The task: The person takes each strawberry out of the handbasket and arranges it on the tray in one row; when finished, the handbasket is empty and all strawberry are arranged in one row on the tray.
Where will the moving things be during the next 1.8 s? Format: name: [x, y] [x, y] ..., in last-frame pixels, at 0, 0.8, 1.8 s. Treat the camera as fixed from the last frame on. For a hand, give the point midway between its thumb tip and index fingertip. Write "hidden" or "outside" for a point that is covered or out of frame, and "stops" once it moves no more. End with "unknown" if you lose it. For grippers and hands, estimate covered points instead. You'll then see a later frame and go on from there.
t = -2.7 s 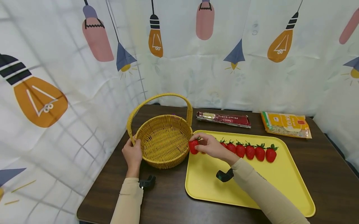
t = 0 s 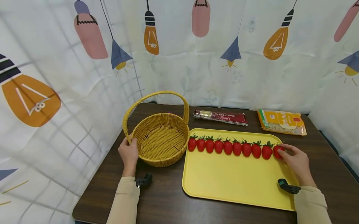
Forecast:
right hand: [277, 148] [275, 149] [288, 145]

